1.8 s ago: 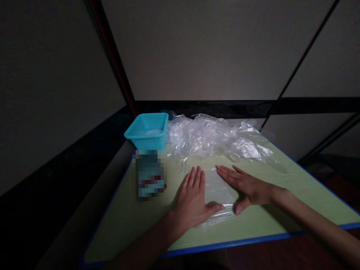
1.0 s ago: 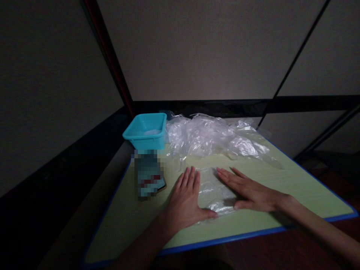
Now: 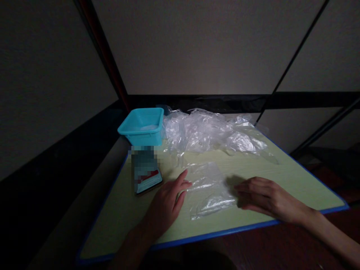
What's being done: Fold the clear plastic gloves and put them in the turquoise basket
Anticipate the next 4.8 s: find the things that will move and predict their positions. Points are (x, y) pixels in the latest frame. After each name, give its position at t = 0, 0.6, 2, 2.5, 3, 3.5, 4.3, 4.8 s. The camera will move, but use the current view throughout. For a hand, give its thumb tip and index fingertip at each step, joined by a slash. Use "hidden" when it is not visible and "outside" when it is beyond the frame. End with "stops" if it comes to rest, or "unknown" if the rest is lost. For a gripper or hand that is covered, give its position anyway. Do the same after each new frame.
clear plastic glove: (208, 189) (207, 189) (205, 188) (207, 189) (205, 186) (204, 180) (203, 176) (203, 176)
left hand: (183, 192)/(189, 171) (185, 194)/(195, 178) (183, 191)/(190, 175) (183, 192)/(189, 175) (181, 190)/(184, 171) (180, 184)/(184, 165) (188, 183)/(181, 155) (189, 183)/(184, 157)
right hand: (245, 206)/(235, 197) (255, 215)/(245, 216) (233, 187)/(224, 184) (234, 187)/(224, 185) (228, 182)/(221, 176) (222, 177)/(216, 172) (221, 171)/(218, 156) (223, 172)/(217, 158)

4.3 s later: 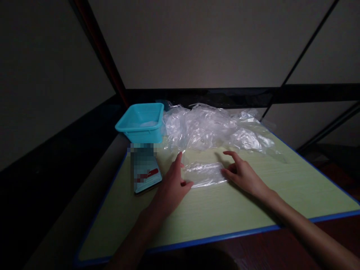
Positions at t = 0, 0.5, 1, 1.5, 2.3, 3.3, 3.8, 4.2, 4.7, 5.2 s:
left hand: (189, 182)/(182, 153) (191, 181)/(185, 154) (189, 181)/(186, 155) (188, 180)/(186, 155) (239, 191)/(217, 164) (208, 189)/(196, 164) (187, 180)/(193, 162) (212, 209)/(222, 185) (217, 219)/(227, 193) (219, 222)/(227, 193)
right hand: (224, 169)/(221, 154) (226, 170)/(220, 156) (227, 169)/(222, 159) (215, 191)/(213, 164) (220, 188)/(211, 166) (224, 172)/(219, 156) (235, 174)/(226, 167) (238, 210)/(226, 196) (236, 211)/(225, 192) (235, 213)/(224, 192)

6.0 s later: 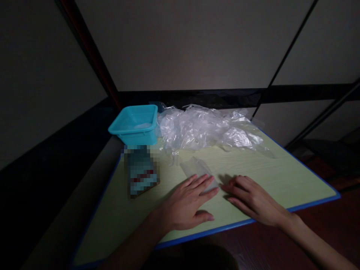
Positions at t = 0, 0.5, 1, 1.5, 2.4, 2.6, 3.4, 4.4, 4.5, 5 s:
clear plastic glove: (200, 173) (199, 172) (200, 175) (204, 182) (204, 179) (204, 177) (201, 177) stops
left hand: (212, 220)/(220, 190) (215, 221)/(219, 191) (213, 222)/(215, 184) (203, 206)/(206, 192) (195, 196)/(201, 173) (194, 187)/(198, 167) (193, 182)/(188, 156) (219, 202)/(207, 170) (219, 204)/(204, 170) (221, 207)/(203, 170)
right hand: (229, 199)/(222, 191) (220, 192)/(223, 195) (221, 191)/(213, 187) (225, 202)/(222, 204) (216, 186)/(214, 190) (210, 176)/(216, 182) (205, 188)/(198, 167) (204, 199)/(196, 172) stops

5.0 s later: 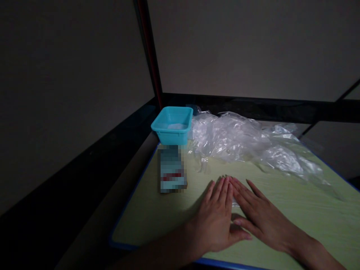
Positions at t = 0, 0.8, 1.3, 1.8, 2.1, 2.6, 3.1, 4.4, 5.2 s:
clear plastic glove: (232, 194) (233, 196) (233, 194) (233, 196) (233, 195) (234, 194) (235, 192) (239, 183) (236, 181)
right hand: (233, 221)/(229, 188) (233, 221)/(228, 186) (233, 220)/(228, 185) (233, 218)/(229, 184) (233, 217)/(230, 183) (245, 212)/(234, 205) (244, 204)/(239, 201) (240, 171)/(239, 164) (241, 178)/(234, 169)

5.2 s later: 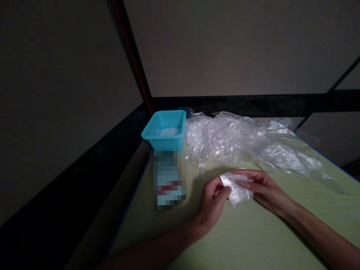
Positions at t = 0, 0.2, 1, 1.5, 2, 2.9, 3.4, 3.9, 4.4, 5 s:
clear plastic glove: (237, 187) (236, 187) (238, 189) (237, 187) (237, 184) (234, 181) (235, 184) (235, 180) (244, 187) (235, 177)
left hand: (232, 189)/(232, 187) (232, 189)/(233, 188) (233, 189)/(233, 189) (233, 189)/(233, 190) (234, 190)/(229, 170) (229, 186)/(224, 170) (230, 186)/(220, 165) (233, 187)/(223, 173) (232, 184)/(231, 186) (226, 180)/(223, 186)
right hand: (242, 184)/(234, 174) (241, 183)/(233, 173) (240, 185)/(235, 173) (239, 186)/(235, 173) (238, 186)/(234, 169) (235, 186)/(232, 169) (236, 185)/(231, 167) (239, 181)/(233, 160) (243, 177)/(239, 153) (241, 181)/(237, 160)

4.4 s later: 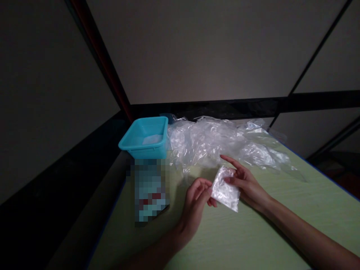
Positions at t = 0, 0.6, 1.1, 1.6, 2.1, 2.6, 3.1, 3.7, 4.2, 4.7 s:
clear plastic glove: (226, 188) (217, 180) (216, 182) (216, 188) (218, 179) (183, 142) (145, 126) (150, 133) (147, 138) (153, 141)
left hand: (214, 187)/(213, 189) (208, 184)/(206, 190) (208, 181)/(207, 190) (208, 179)/(204, 191) (195, 185)/(201, 180) (156, 166)/(158, 145) (158, 170)/(160, 154) stops
right hand: (224, 179)/(220, 155) (222, 183)/(217, 162) (219, 189)/(215, 171) (217, 189)/(212, 180) (219, 175)/(216, 169) (184, 137)/(182, 135) (151, 124)/(140, 121) (154, 127)/(142, 124) (154, 131)/(149, 134) (149, 139)/(148, 137)

